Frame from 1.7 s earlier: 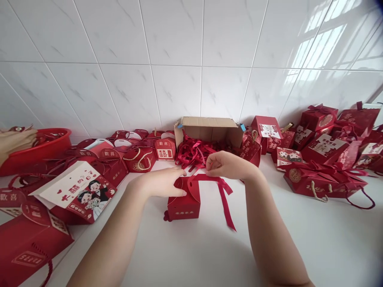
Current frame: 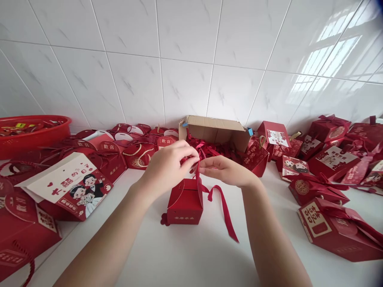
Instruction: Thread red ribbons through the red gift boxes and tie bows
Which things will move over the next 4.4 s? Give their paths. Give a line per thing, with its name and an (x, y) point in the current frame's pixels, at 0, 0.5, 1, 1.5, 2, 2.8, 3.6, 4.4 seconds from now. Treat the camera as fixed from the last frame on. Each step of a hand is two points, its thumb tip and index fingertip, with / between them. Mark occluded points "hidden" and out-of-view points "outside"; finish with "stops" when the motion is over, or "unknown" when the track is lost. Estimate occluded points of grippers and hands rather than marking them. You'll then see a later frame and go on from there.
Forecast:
small red gift box: (185, 204) (187, 203) (192, 198) (191, 199) (193, 200) (195, 199) stops
red satin ribbon: (206, 188) (229, 169) (222, 191) (208, 200) (210, 198) stops
left hand: (197, 158)/(196, 165) (183, 198)/(183, 184) (182, 172)/(190, 169) (181, 176)/(187, 155) (185, 179)/(188, 158) (187, 179)/(189, 159) (191, 178)/(195, 179) (191, 176)/(190, 178)
right hand: (199, 170)/(200, 178) (297, 134)/(289, 139) (210, 159)/(211, 167) (195, 181)/(198, 189) (199, 177)/(194, 182) (199, 174)/(193, 176) (200, 175)/(195, 180) (205, 179)/(212, 184)

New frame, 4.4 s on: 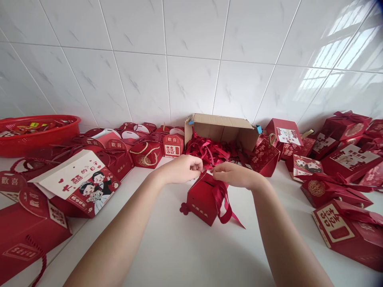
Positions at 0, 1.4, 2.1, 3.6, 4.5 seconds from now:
small red gift box: (205, 199) (201, 195) (198, 194) (197, 191) (196, 196)
red satin ribbon: (221, 196) (197, 175) (199, 176) (198, 173) (198, 177)
left hand: (199, 174)/(199, 176) (189, 175)/(184, 175) (188, 180)/(183, 179) (179, 143)/(182, 142) (183, 133)/(185, 119)
right hand: (214, 177)/(221, 182) (223, 194)/(223, 194) (226, 190)/(227, 187) (233, 149)/(231, 145) (245, 131)/(245, 138)

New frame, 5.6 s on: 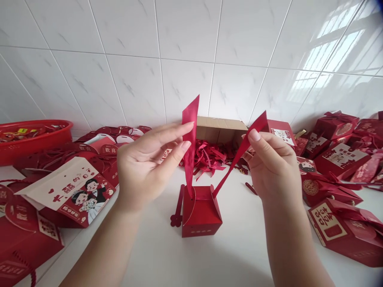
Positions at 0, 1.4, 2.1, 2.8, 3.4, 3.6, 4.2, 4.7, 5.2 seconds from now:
red satin ribbon: (202, 195) (208, 199) (205, 195) (205, 192) (209, 158) (210, 158) (199, 162) (207, 169) (203, 197)
left hand: (186, 146)/(191, 125) (181, 143)/(179, 124) (170, 132)/(160, 120) (174, 132)/(168, 122) (212, 155)/(202, 145) (212, 158)/(204, 153) (199, 148)/(200, 150) (175, 161)/(181, 150) (153, 200)/(158, 194)
right hand: (251, 134)/(249, 142) (258, 131)/(255, 139) (263, 130)/(261, 135) (256, 130)/(254, 137) (217, 157)/(210, 153) (213, 166)/(204, 153) (219, 161)/(205, 163) (248, 171)/(239, 166) (267, 201)/(265, 198)

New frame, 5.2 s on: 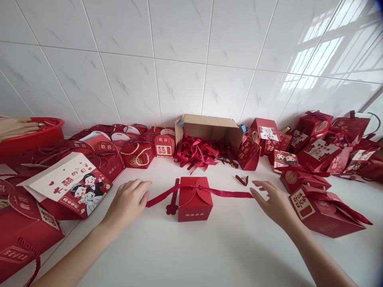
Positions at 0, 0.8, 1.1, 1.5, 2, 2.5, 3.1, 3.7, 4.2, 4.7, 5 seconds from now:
small red gift box: (194, 200) (193, 202) (195, 201) (196, 202) (197, 201) (199, 204) (206, 210) (207, 215) (205, 212) (207, 211) (213, 217)
red satin ribbon: (196, 188) (195, 188) (197, 189) (198, 189) (200, 190) (200, 191) (206, 195) (218, 192) (212, 193) (210, 194) (211, 198)
left hand: (150, 191)/(154, 187) (190, 187)/(183, 177) (192, 189)/(184, 190) (191, 187)/(187, 197) (183, 189)/(170, 197) (188, 192)/(177, 200) (192, 194)/(190, 189) (208, 184)/(211, 171) (203, 185)/(205, 172) (198, 189)/(193, 195) (207, 197)/(191, 213)
right hand: (252, 189)/(251, 187) (199, 198)/(195, 172) (208, 190)/(211, 184) (215, 185)/(217, 203) (216, 187)/(223, 199) (215, 198)/(220, 200) (228, 188)/(224, 188) (222, 186)/(217, 182) (212, 190)/(206, 195) (215, 189)/(211, 196) (212, 194)/(211, 200)

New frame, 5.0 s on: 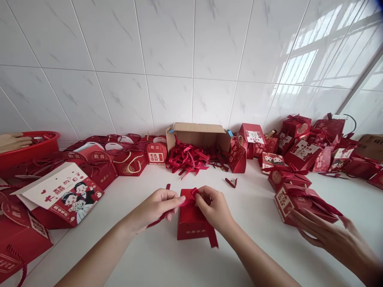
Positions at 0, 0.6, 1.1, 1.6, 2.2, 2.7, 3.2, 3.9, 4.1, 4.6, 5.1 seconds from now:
small red gift box: (193, 216) (191, 215) (189, 216) (189, 217) (185, 221) (188, 217) (190, 218) (191, 221) (191, 220) (193, 219) (188, 228)
red satin ribbon: (195, 199) (197, 197) (193, 195) (191, 196) (191, 200) (197, 200) (196, 205) (194, 205) (189, 209) (187, 212) (183, 221)
left hand: (187, 198)/(173, 213) (193, 181)/(193, 191) (192, 198)/(192, 195) (190, 196)/(188, 202) (190, 196)/(190, 199) (192, 200)/(193, 199) (191, 201)/(193, 197) (190, 202)/(192, 197) (191, 199)/(192, 198) (188, 202)/(190, 204) (183, 211)/(185, 213)
right hand: (196, 195)/(195, 201) (194, 196)/(198, 209) (194, 196)/(201, 196) (194, 199)/(191, 197) (191, 199)/(192, 209) (194, 195)/(192, 201) (202, 202)/(201, 197) (202, 199)/(194, 201) (209, 203)/(190, 208) (207, 208)/(188, 214) (202, 220)/(183, 225)

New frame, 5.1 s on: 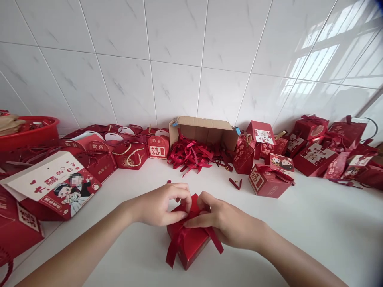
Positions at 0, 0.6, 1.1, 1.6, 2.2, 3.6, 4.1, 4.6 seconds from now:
small red gift box: (189, 235) (190, 236) (188, 240) (189, 238) (182, 241) (186, 240) (188, 241) (192, 240)
left hand: (184, 214)/(186, 217) (184, 219)/(185, 219) (187, 218)/(185, 218) (190, 214)/(198, 201) (188, 210)/(178, 214) (196, 222)/(188, 213) (198, 216)/(188, 216) (198, 220)/(181, 218)
right hand: (204, 226)/(183, 230) (206, 224)/(182, 230) (201, 230)/(182, 231) (200, 229)/(181, 237) (198, 225)/(182, 235) (207, 213)/(204, 194) (202, 211)/(202, 214) (206, 201)/(207, 208)

